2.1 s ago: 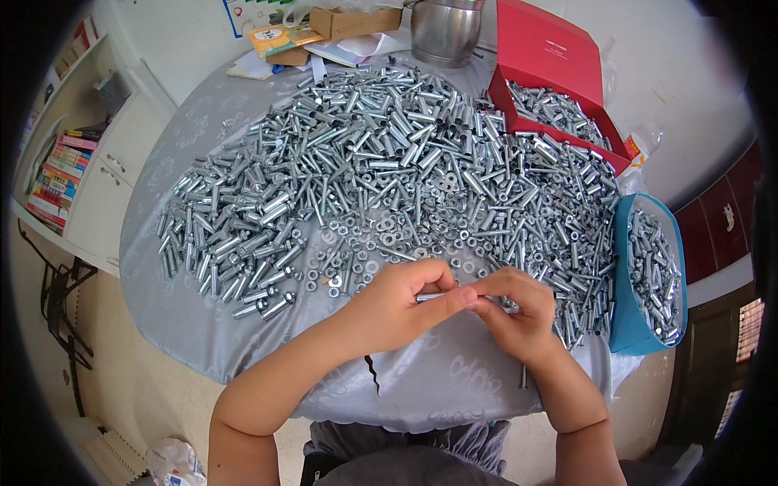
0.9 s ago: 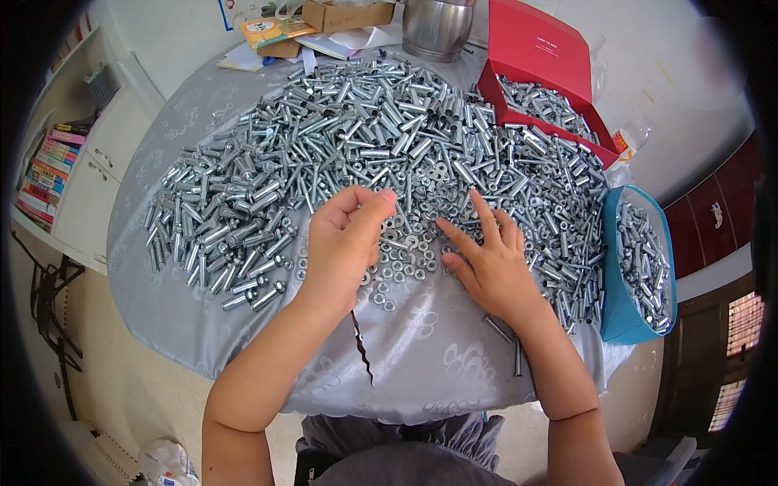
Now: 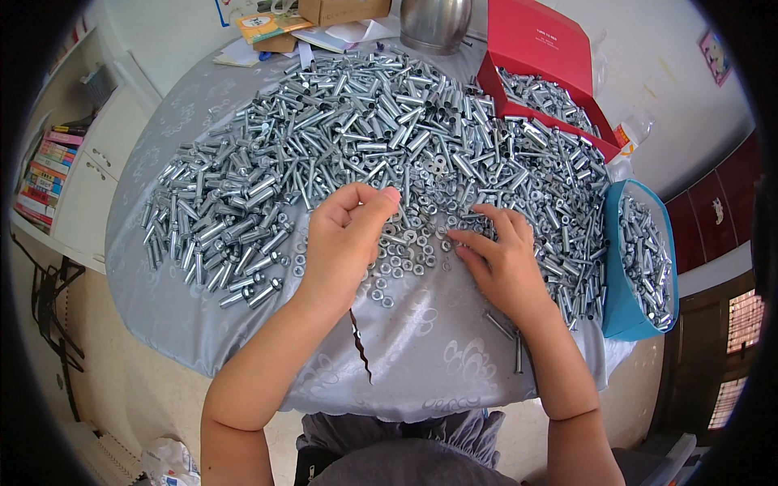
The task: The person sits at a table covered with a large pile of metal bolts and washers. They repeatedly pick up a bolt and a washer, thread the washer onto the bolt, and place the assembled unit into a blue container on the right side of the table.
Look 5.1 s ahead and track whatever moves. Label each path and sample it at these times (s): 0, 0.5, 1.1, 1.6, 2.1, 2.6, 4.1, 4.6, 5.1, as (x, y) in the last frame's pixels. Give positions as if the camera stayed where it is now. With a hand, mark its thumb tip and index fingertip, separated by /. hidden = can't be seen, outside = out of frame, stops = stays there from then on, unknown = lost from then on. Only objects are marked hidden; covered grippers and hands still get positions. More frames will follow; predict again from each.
steel bolt with sleeve: hidden hidden (380, 234) (417, 270) (418, 272) (417, 268) (421, 264) stops
small steel washer: hidden (460, 242) (458, 253) (459, 269) (461, 278) (460, 270) hidden hidden (453, 269)
left hand: (390, 192)/(386, 214) (398, 198)/(392, 221) (421, 221)/(412, 235) (451, 271)/(440, 278) (455, 273)/(442, 281) (459, 263)/(448, 275) (446, 263)/(440, 278) (439, 257)/(436, 273) (448, 270)/(442, 284)
right hand: (468, 252)/(465, 240) (471, 251)/(469, 236) (465, 264)/(467, 251) (462, 279)/(461, 267) (464, 283)/(457, 268) (464, 281)/(459, 265) (455, 279)/(455, 258) (458, 270)/(460, 260) (457, 270)/(453, 264)

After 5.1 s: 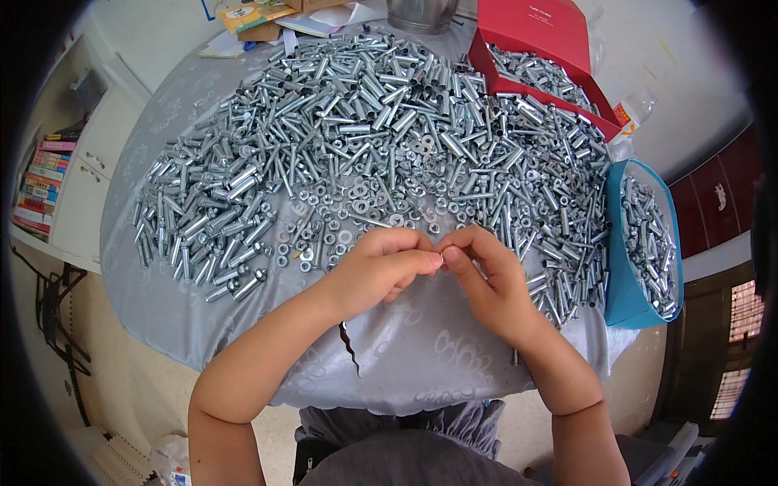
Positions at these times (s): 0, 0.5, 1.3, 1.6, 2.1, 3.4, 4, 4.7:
steel bolt with sleeve: (411, 255) (411, 257) (409, 258) (399, 250) (398, 245) (413, 250) (413, 253) (415, 270)
steel hex nut: hidden hidden (462, 227) (461, 228) (461, 230) (441, 251) (434, 253) (444, 277)
left hand: (435, 256)/(430, 272) (437, 257)/(433, 275) (439, 259)/(437, 273) (434, 248)/(432, 263) (407, 240)/(413, 249) (423, 250)/(420, 257) (421, 230)/(419, 247) (433, 247)/(429, 247)
right hand: (445, 256)/(442, 250) (447, 258)/(448, 250) (435, 282)/(443, 263) (447, 265)/(458, 245) (473, 240)/(471, 224) (444, 263)/(449, 241) (436, 267)/(442, 247) (449, 271)/(452, 300)

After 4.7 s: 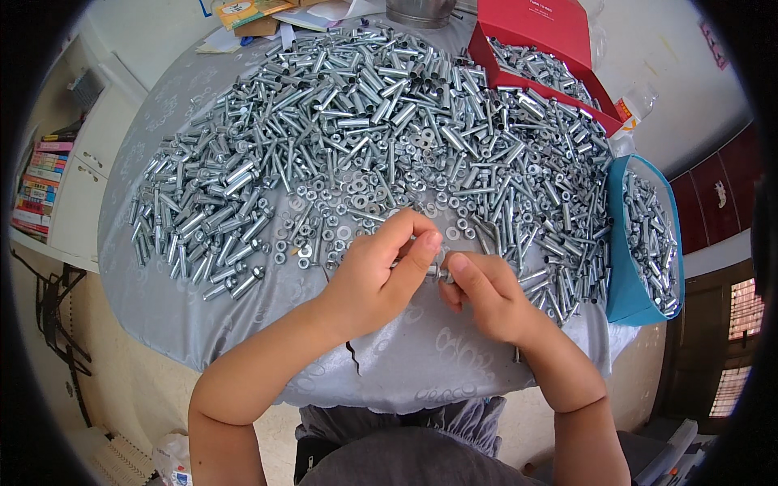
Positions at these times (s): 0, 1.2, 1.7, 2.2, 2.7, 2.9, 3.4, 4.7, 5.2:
steel bolt with sleeve: (416, 266) (423, 269) (423, 268) (423, 263) (422, 268) (424, 268) (430, 276) stops
left hand: (434, 243)/(430, 243) (430, 235)/(433, 248) (429, 231)/(433, 245) (430, 230)/(432, 243) (439, 242)/(438, 245) (437, 238)/(437, 245) (446, 248)/(444, 252) stops
right hand: (451, 267)/(453, 297) (461, 262)/(435, 306) (453, 271)/(439, 255) (445, 275)/(447, 265) (448, 287)/(454, 299) (444, 284)/(450, 290) (445, 301)/(451, 290) (445, 285)/(453, 285) (445, 291)/(448, 270)

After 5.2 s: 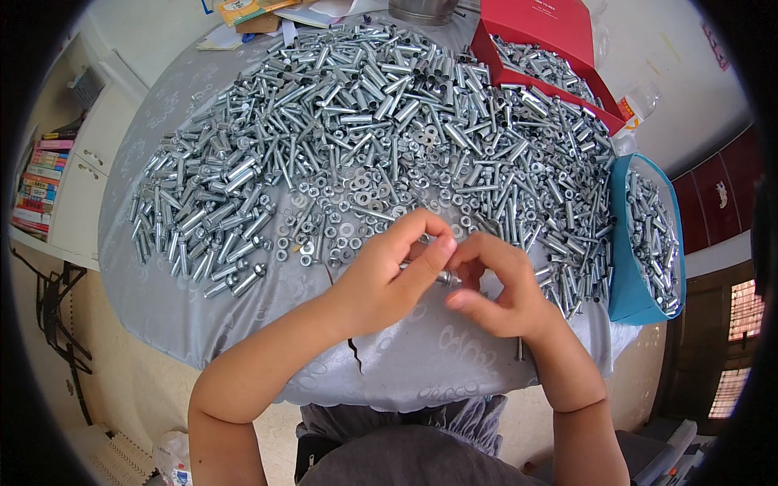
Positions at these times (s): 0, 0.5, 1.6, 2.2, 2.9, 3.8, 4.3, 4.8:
steel bolt with sleeve: (433, 273) (428, 268) (433, 273) (436, 274) (441, 276) (443, 278) (281, 135) hidden
steel hex nut: (453, 279) (451, 272) (452, 278) (455, 280) (459, 283) (456, 281) (292, 116) hidden
left hand: (449, 247)/(447, 247) (445, 242)/(443, 238) (449, 246)/(445, 244) (449, 270)/(448, 261) (446, 242)/(410, 283) (445, 265)/(414, 272) (266, 126)/(279, 169) (230, 111)/(245, 129)
right hand: (449, 289)/(452, 268) (444, 279)/(460, 265) (438, 290)/(457, 274) (450, 281)/(455, 314) (444, 294)/(460, 284) (464, 252)/(479, 299) (504, 221)/(494, 260) (493, 218)/(495, 246)

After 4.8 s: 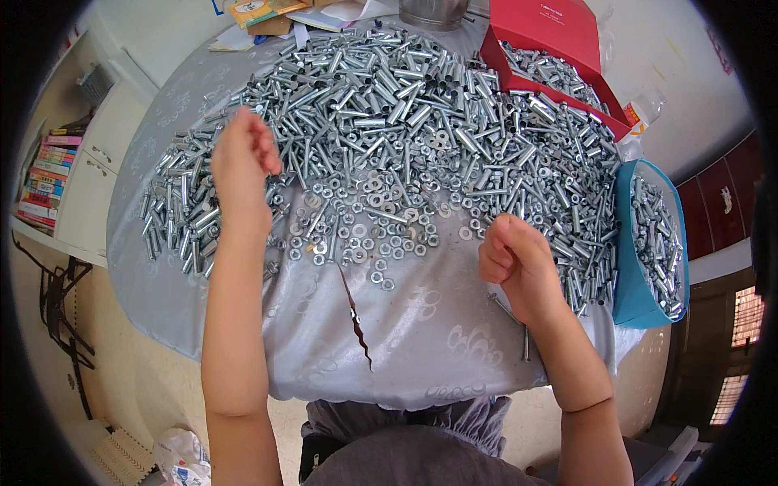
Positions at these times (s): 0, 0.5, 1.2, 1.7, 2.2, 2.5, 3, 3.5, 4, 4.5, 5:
threaded steel bolt: (387, 216) (393, 214) (425, 222) hidden hidden hidden (448, 226) (445, 201) (450, 235) (439, 270) (447, 228)
steel sleeve tube: hidden hidden hidden hidden (470, 148) (482, 171) (500, 228) (491, 215) (470, 240) (482, 260) (446, 228)
left hand: (246, 111)/(261, 129) (385, 215)/(393, 209) (431, 251)/(427, 241) (439, 259)/(439, 249) (427, 260)/(432, 254) (438, 250)/(454, 232) (445, 233)/(455, 219) (424, 200)/(423, 188) (451, 255)/(447, 236) (465, 298)/(456, 274) (427, 214)/(420, 242)
right hand: (502, 221)/(504, 248) (497, 219)/(500, 245) (479, 231)/(483, 240) (481, 189)/(476, 164) (473, 158)/(471, 146) (492, 188)/(493, 176) (496, 236)/(502, 213) (511, 217)/(512, 213) (482, 249)/(485, 232) (489, 256)/(486, 246) (481, 256)/(481, 242)

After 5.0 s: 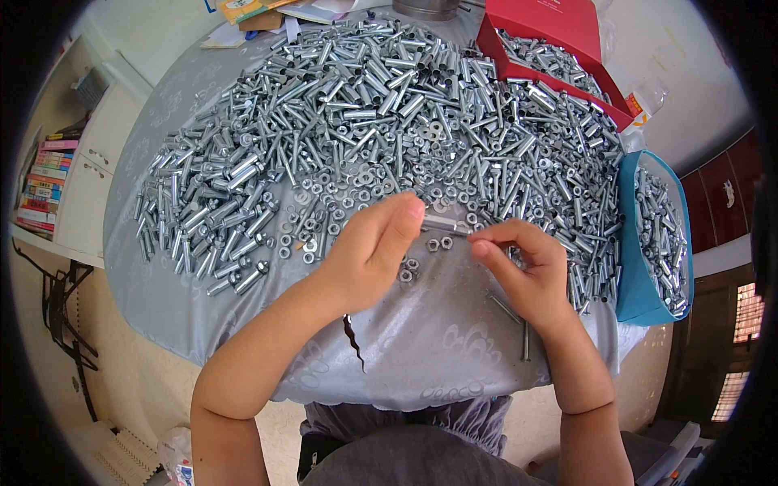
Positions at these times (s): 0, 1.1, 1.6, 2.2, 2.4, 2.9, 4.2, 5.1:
threaded steel bolt: (438, 225) (432, 210) (401, 176) (396, 164) (399, 167) (395, 162) (441, 233) (383, 174)
steel sleeve tube: (439, 224) (433, 210) (401, 176) (397, 164) (401, 167) (398, 162) (444, 233) (384, 174)
flat steel washer: hidden hidden hidden hidden hidden (396, 225) (474, 240) (406, 171)
left hand: (417, 209)/(413, 238) (413, 197)/(402, 230) (379, 161)/(377, 204) (373, 153)/(372, 194) (377, 156)/(376, 197) (372, 152)/(381, 187) (426, 211)/(408, 252) (370, 159)/(363, 202)
right hand: (477, 252)/(477, 238) (473, 246)/(474, 225) (460, 258)/(455, 239) (415, 237)/(400, 221) (412, 235)/(395, 216) (417, 235)/(406, 221) (472, 250)/(480, 237) (467, 254)/(469, 237)

